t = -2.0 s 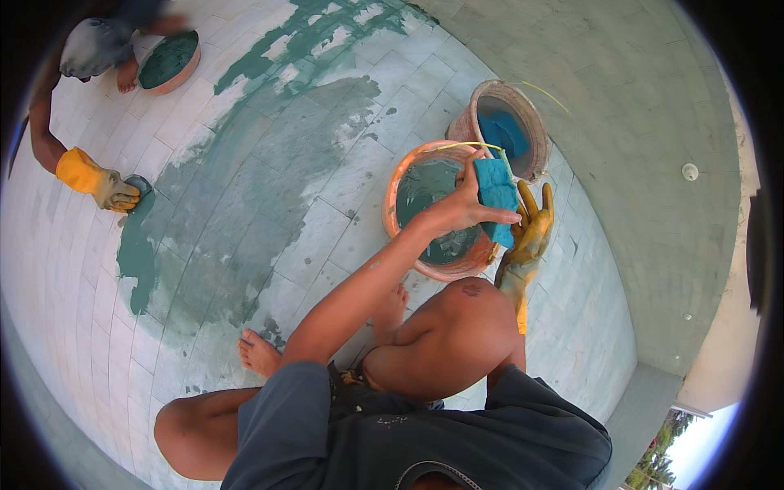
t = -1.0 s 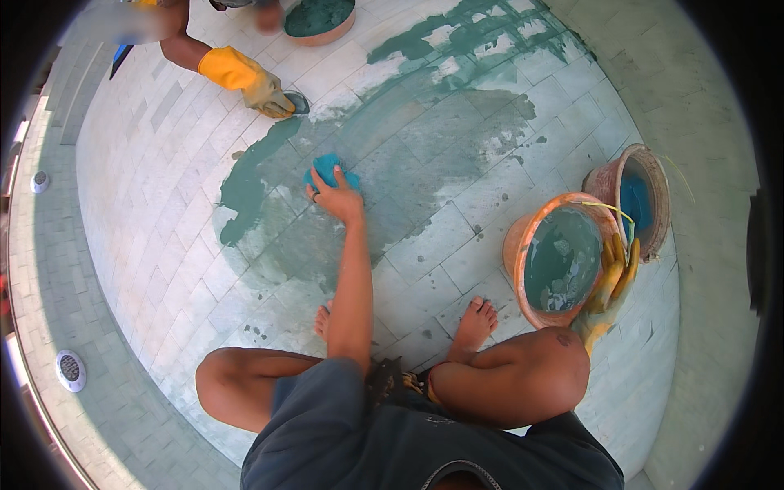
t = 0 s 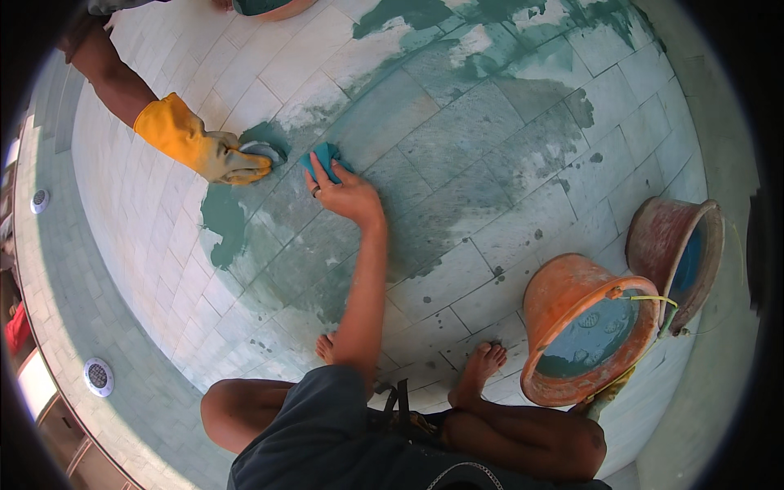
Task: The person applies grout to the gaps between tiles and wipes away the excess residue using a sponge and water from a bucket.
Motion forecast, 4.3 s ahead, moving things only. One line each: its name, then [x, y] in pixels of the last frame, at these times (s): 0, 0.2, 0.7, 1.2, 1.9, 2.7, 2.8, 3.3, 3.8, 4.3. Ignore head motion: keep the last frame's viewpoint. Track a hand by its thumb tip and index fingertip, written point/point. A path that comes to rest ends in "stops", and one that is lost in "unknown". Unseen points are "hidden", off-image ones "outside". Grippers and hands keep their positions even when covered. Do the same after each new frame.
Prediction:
blue sponge: [325, 162] [329, 145] [350, 104] [452, 41] [445, 80] [510, 32] [513, 62] [545, 285] [558, 319] [583, 335]
orange bucket with yellow handle: [587, 331] [587, 331] [587, 331] [587, 331] [587, 331] [587, 331] [587, 331] [583, 286] [596, 281] [629, 266]
left hand: [333, 164]/[311, 155] [335, 146]/[315, 138] [357, 108]/[335, 98] [462, 41]/[443, 25] [451, 85]/[434, 70] [506, 15]/[495, 2] [502, 37]/[498, 27] [540, 259]/[554, 239] [553, 303]/[561, 278] [579, 320]/[583, 290]
right hand: [485, 344]/[488, 344] [477, 349]/[483, 347] [467, 354]/[471, 351] [466, 349]/[468, 344] [471, 357]/[472, 354] [526, 433]/[524, 431] [505, 387]/[506, 383] [480, 328]/[487, 327] [559, 329]/[567, 312] [682, 295]/[685, 271]

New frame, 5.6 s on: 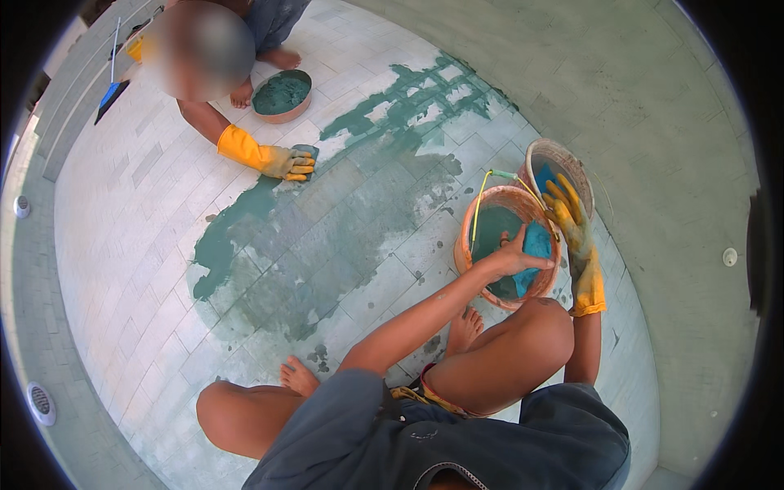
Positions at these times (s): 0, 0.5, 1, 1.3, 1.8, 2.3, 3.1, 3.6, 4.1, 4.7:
blue sponge: [530, 255] hidden hidden hidden [535, 267] [550, 217] [391, 155] [414, 127] [433, 103] [393, 165]
left hand: [549, 266]/[524, 226] [513, 271]/[511, 255] [517, 272]/[527, 264] [516, 285]/[520, 277] [536, 279]/[538, 268] [560, 191]/[564, 195] [400, 153]/[382, 144] [417, 130]/[409, 119] [430, 101]/[423, 95] [398, 158]/[380, 153]
right hand: [559, 205]/[560, 181] [573, 223]/[572, 195] [623, 236]/[615, 196] [651, 280]/[654, 230] [610, 245]/[618, 204] [643, 245]/[651, 221] [627, 207]/[631, 216] [605, 204]/[618, 203] [628, 198]/[628, 204] [645, 224]/[645, 223]

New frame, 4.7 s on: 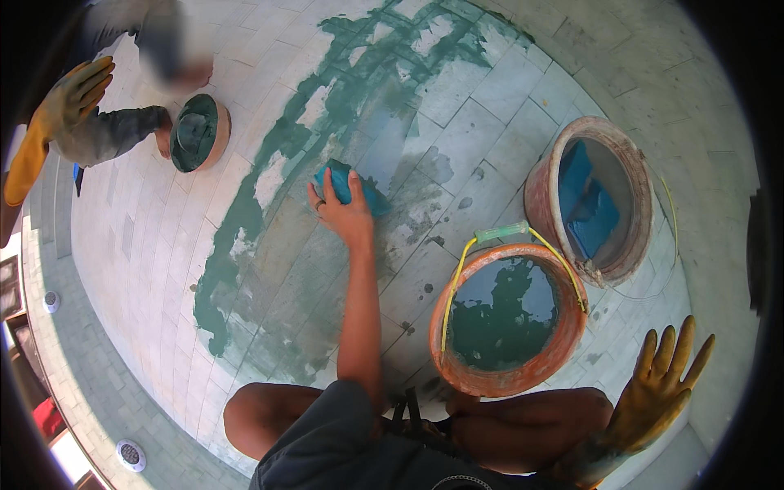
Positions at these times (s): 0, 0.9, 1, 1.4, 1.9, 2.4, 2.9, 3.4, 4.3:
blue sponge: [347, 186] [341, 183] [341, 182] [349, 153] [396, 86] [375, 103] [400, 108] [404, 64] [347, 197]
left hand: [349, 178]/[326, 172] [365, 180]/[336, 176] [364, 179]/[334, 175] [379, 151]/[349, 141] [425, 98]/[395, 74] [392, 108]/[360, 91] [424, 129]/[398, 106] [400, 73]/[385, 64] [324, 200]/[341, 185]
right hand: [692, 389]/[706, 336] [694, 390]/[706, 342] [696, 374]/[703, 332] [696, 342]/[700, 306] [701, 362]/[705, 317] [687, 386]/[700, 344] [690, 399]/[705, 344] [535, 389]/[551, 316] [604, 353]/[618, 353]

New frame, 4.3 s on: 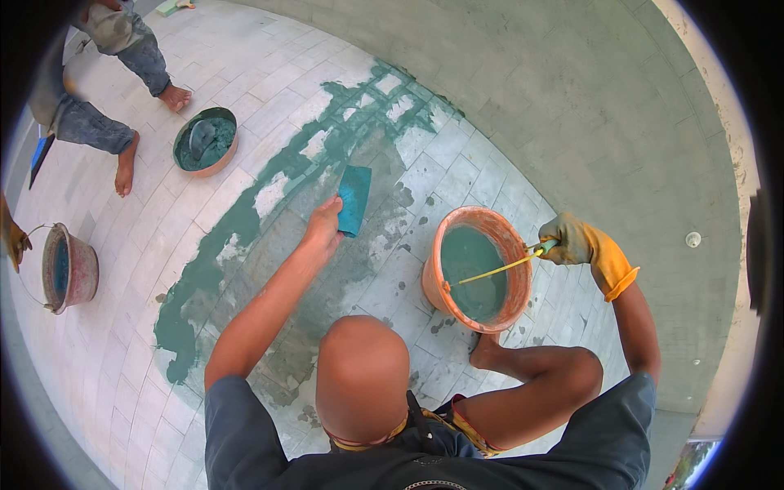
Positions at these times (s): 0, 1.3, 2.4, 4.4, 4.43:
blue sponge: [353, 200] [376, 180] [350, 224] [353, 162] [353, 162]
orange bucket with yellow handle: [478, 269] [527, 194] [517, 186] stops
left hand: [339, 197]/[345, 194] [344, 183]/[364, 185] [357, 266]/[347, 253] [318, 285]/[312, 280] [319, 284]/[313, 278]
right hand: [545, 257]/[553, 254] [574, 173]/[565, 151] [353, 229]/[330, 215] [374, 143]/[374, 133] [381, 138]/[382, 127]

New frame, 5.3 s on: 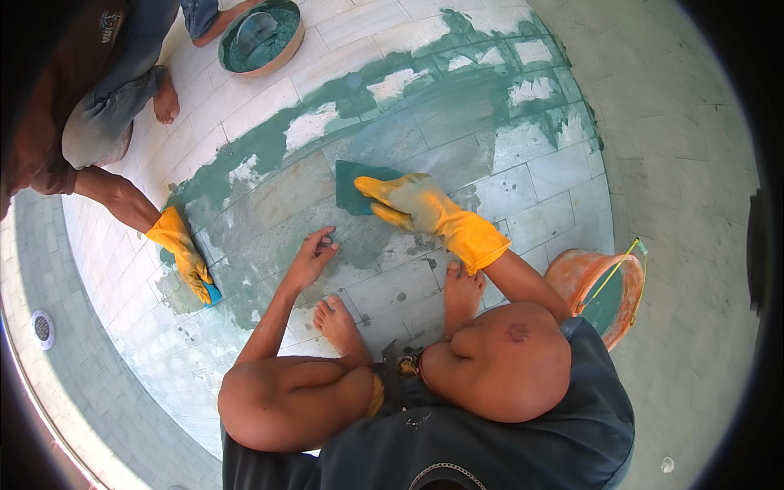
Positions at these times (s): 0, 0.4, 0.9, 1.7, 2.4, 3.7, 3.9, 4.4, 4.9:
blue sponge: [365, 189] [350, 192] [344, 174] [399, 96] [412, 163] [437, 117] [444, 126] [515, 88] [534, 91]
left hand: [337, 247]/[334, 229] [338, 248]/[336, 231] [334, 249]/[333, 233] [330, 254]/[326, 238] [333, 253]/[330, 234] [329, 261]/[329, 242] stops
right hand: [380, 205]/[367, 175] [370, 211]/[338, 181] [356, 183]/[339, 165] [402, 112]/[406, 84] [425, 179]/[425, 146] [452, 132]/[456, 103] [453, 141]/[449, 115] [511, 109]/[521, 86] [531, 111]/[539, 89]

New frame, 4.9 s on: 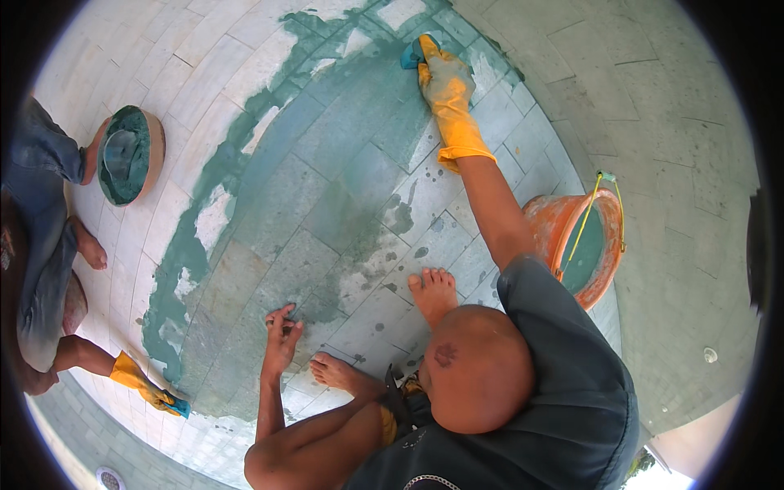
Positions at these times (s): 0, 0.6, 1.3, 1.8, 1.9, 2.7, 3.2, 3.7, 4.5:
blue sponge: [418, 54] [338, 100] [363, 100] [342, 150] [368, 112] [347, 245] [317, 224] [376, 108] [390, 83]
left hand: [301, 325]/[294, 308] [300, 323]/[291, 306] [302, 322]/[294, 304] [303, 322]/[293, 303] [303, 320]/[294, 302] [324, 234]/[300, 227] [267, 260]/[257, 256] [294, 258]/[270, 248] [295, 257]/[273, 249]
right hand: [422, 79]/[420, 51] [358, 116]/[358, 78] [373, 123]/[368, 91] [360, 163]/[338, 140] [376, 131]/[366, 101] [360, 260]/[354, 211] [339, 234]/[313, 217] [384, 127]/[379, 99] [412, 95]/[403, 68]

